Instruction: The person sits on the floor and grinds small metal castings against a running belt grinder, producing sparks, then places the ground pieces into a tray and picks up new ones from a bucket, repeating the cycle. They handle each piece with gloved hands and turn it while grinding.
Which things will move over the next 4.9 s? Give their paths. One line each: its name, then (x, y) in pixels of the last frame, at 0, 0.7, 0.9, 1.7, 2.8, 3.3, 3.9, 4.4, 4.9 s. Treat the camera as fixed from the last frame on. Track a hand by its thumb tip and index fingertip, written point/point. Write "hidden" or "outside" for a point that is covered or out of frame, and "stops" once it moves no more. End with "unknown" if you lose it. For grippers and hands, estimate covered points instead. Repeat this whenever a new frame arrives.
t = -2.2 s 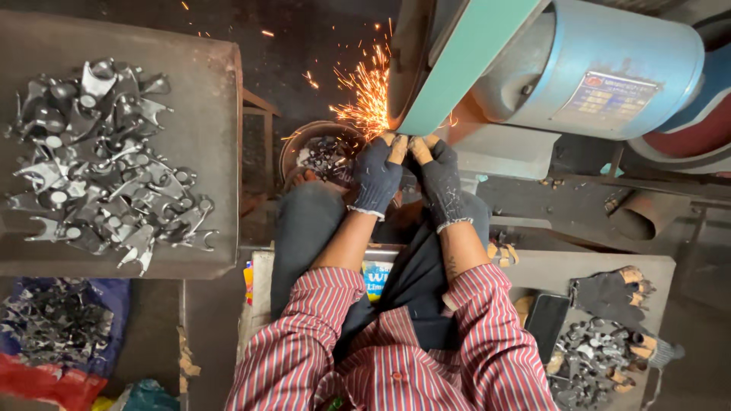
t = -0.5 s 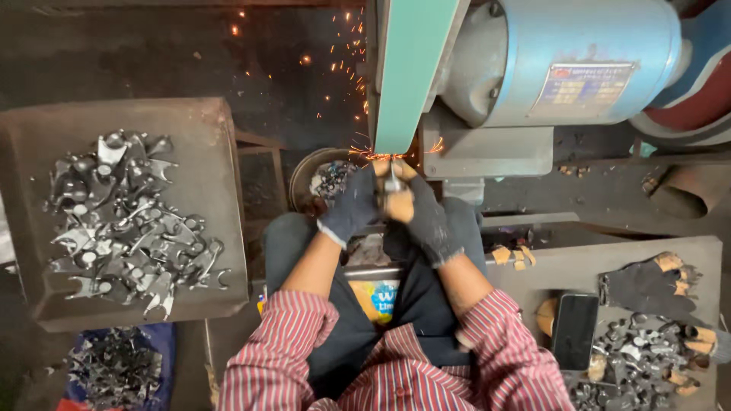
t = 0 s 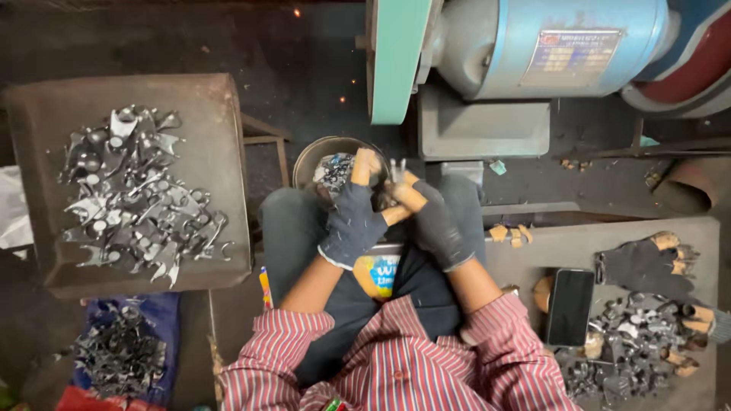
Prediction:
forked metal casting: (396, 177) (389, 138) (390, 151) (383, 147) (339, 228) hidden hidden hidden hidden
forked metal casting: hidden hidden hidden hidden hidden (214, 212) (396, 203) (387, 137) hidden
left hand: (403, 208)/(386, 162) (394, 145)/(398, 140) (391, 144)/(399, 145) (381, 136)/(382, 136) (217, 200)/(201, 192) (215, 205)/(210, 196) (410, 231)/(403, 176) (404, 149)/(407, 132) (223, 191)/(221, 176)
right hand: (395, 189)/(379, 180) (375, 132)/(374, 134) (379, 152)/(374, 136) (380, 132)/(377, 143) (350, 231)/(351, 208) (324, 261)/(322, 237) (400, 217)/(390, 215) (382, 143)/(377, 131) (380, 203)/(386, 175)

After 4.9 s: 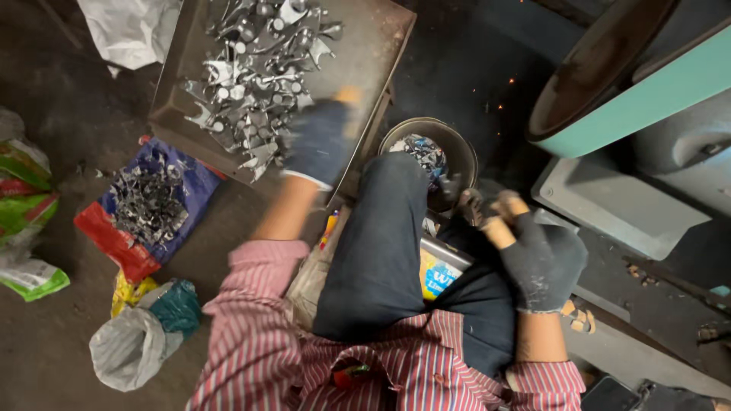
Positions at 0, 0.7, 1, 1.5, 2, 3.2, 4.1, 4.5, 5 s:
forked metal casting: hidden (498, 221) (503, 226) (523, 165) (519, 208) hidden hidden hidden hidden
forked metal casting: hidden hidden hidden hidden hidden (501, 230) (526, 180) hidden hidden
left hand: (345, 125)/(350, 110) (491, 255)/(501, 205) (508, 263)/(536, 215) (521, 179)/(530, 176) (512, 248)/(540, 200) (497, 262)/(520, 208) (530, 201)/(553, 174) (337, 122)/(331, 97) (457, 226)/(466, 191)
right hand: (486, 221)/(503, 197) (485, 234)/(476, 216) (498, 244)/(512, 225) (521, 160)/(515, 147) (519, 218)/(543, 185) (490, 235)/(474, 222) (513, 186)/(523, 160) (457, 220)/(470, 191) (474, 202)/(451, 200)

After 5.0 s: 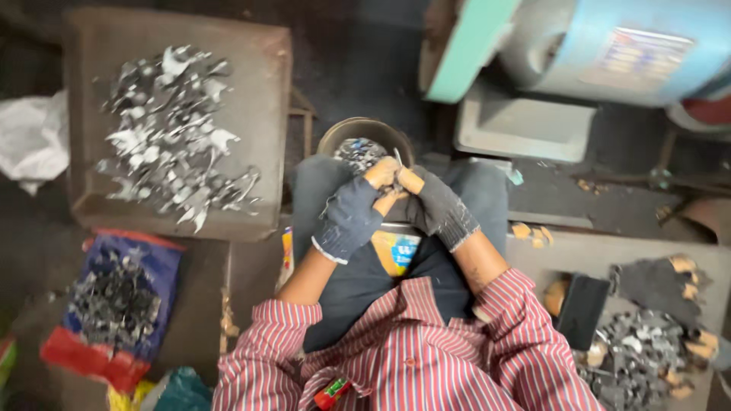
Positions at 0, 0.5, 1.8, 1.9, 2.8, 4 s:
forked metal casting: (396, 172) (441, 155) hidden hidden hidden hidden
forked metal casting: hidden hidden hidden (339, 140) (433, 122) hidden
left hand: (394, 197)/(387, 164) (443, 180)/(456, 154) (276, 140)/(279, 125) (334, 157)/(328, 128) (442, 139)/(447, 121) (414, 221)/(413, 161)
right hand: (399, 171)/(381, 178) (438, 170)/(435, 143) (374, 208)/(379, 175) (374, 194)/(379, 155) (424, 126)/(419, 116) (403, 218)/(407, 180)

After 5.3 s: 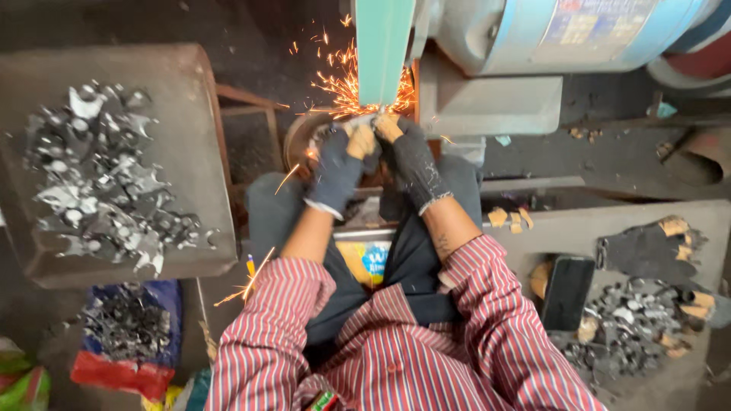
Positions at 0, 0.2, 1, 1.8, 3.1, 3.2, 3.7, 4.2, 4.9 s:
forked metal casting: (363, 121) (397, 107) (397, 134) (381, 110) (397, 106) (399, 106) (396, 132) (382, 125) (388, 164)
left hand: (368, 126)/(372, 129) (387, 109)/(389, 102) (400, 156)/(394, 130) (384, 123)/(371, 121) (391, 107)/(391, 106) (393, 108)/(395, 107) (390, 149)/(390, 129) (395, 140)/(400, 124) (395, 189)/(371, 136)
right hand: (376, 108)/(367, 116) (397, 108)/(396, 104) (400, 140)/(415, 110) (388, 101)/(370, 104) (401, 104)/(393, 97) (408, 105)/(403, 99) (389, 151)/(391, 134) (375, 141)/(371, 115) (383, 172)/(364, 164)

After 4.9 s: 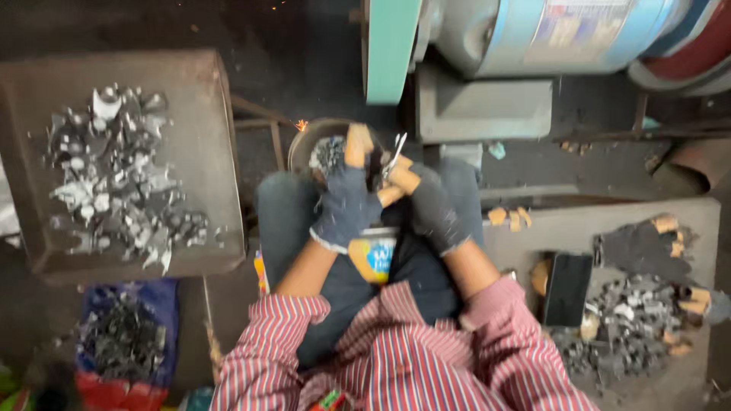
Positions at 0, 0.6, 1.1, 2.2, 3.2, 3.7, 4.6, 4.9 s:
forked metal casting: (392, 161) (396, 173) (383, 123) (413, 116) hidden hidden hidden hidden
forked metal casting: hidden hidden hidden hidden (291, 190) (367, 161) (391, 108) (416, 111)
left hand: (399, 185)/(376, 134) (406, 208)/(407, 164) (395, 132)/(401, 116) (412, 135)/(414, 128) (272, 196)/(260, 180) (364, 177)/(366, 167) (384, 110)/(385, 111) (416, 124)/(417, 112)
right hand: (388, 168)/(369, 162) (412, 196)/(397, 158) (377, 120)/(370, 112) (421, 110)/(411, 109) (333, 215)/(332, 178) (383, 163)/(367, 156) (400, 107)/(393, 106) (430, 114)/(428, 101)

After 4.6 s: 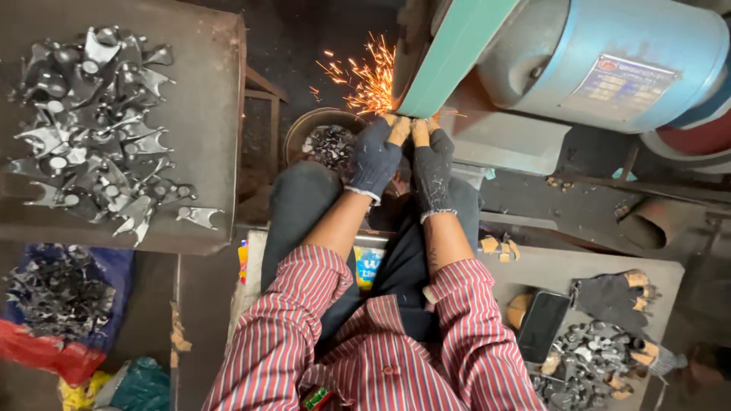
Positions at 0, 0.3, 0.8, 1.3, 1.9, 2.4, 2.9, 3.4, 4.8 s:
forked metal casting: (411, 118) (438, 129) (411, 119) (411, 119) (419, 136) (421, 197) (419, 289) (429, 308) (414, 325)
left hand: (405, 119)/(404, 119) (434, 141)/(437, 128) (399, 139)/(401, 130) (408, 136)/(400, 131) (403, 152)/(420, 152) (398, 209)/(407, 206) (400, 321)/(410, 314) (416, 347)/(428, 334) (404, 344)/(406, 331)
right hand: (421, 120)/(412, 115) (453, 137)/(453, 122) (411, 120)/(402, 119) (415, 119)/(400, 116) (406, 141)/(410, 135) (420, 219)/(424, 197) (423, 309)/(405, 275) (427, 331)/(421, 291) (415, 349)/(425, 306)

